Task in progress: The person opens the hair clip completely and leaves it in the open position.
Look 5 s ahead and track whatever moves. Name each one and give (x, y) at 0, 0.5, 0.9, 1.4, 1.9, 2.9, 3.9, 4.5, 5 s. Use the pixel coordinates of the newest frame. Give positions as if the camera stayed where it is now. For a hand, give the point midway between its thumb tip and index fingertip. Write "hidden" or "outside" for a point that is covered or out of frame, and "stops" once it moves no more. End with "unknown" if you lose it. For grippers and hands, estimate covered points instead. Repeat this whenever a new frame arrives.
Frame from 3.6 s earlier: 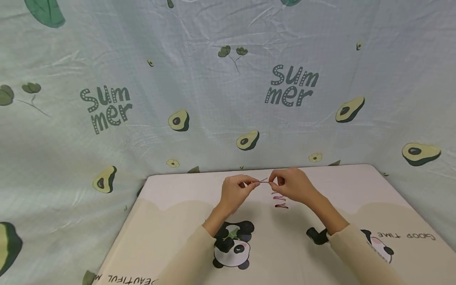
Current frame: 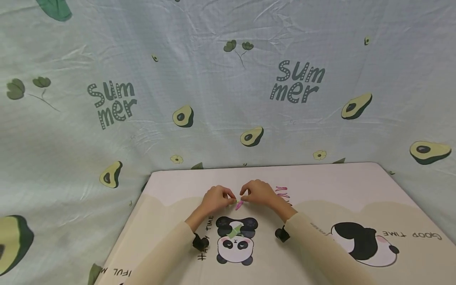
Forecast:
pink snap hair clip: (239, 206) (240, 203) (242, 204) (243, 203) (253, 198) (267, 198) (270, 203) stops
left hand: (233, 200) (237, 207) (236, 206) (236, 205) (245, 200) (258, 199) (263, 203) stops
right hand: (238, 197) (240, 201) (242, 202) (245, 201) (254, 198) (270, 199) (274, 204) stops

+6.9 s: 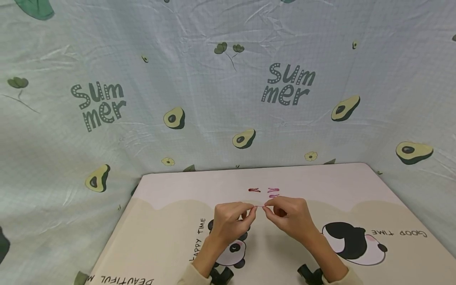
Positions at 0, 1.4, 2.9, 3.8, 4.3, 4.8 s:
pink snap hair clip: (260, 207) (259, 202) (261, 200) (261, 192) (257, 187) (254, 194)
left hand: (252, 209) (252, 206) (251, 205) (251, 196) (249, 189) (245, 196)
right hand: (263, 209) (262, 208) (266, 205) (265, 196) (261, 189) (258, 195)

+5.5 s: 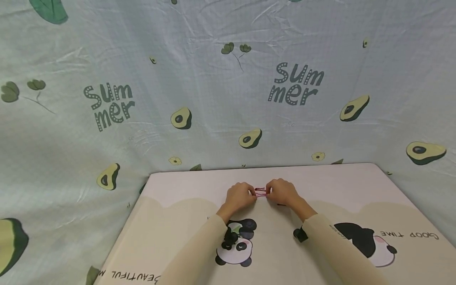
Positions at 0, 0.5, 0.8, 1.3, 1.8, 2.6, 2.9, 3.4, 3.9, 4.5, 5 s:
light green snap hair clip: hidden hidden hidden (233, 203) (233, 203) (233, 204) (234, 203) (242, 195) (257, 197) (267, 198) (268, 202)
left hand: (252, 197) (252, 196) (252, 195) (238, 188) (225, 199) (226, 205) (226, 202) (234, 196) (248, 197) (258, 199) (259, 203)
right hand: (265, 195) (265, 195) (263, 194) (252, 190) (238, 199) (235, 202) (236, 200) (244, 195) (260, 198) (270, 201) (271, 204)

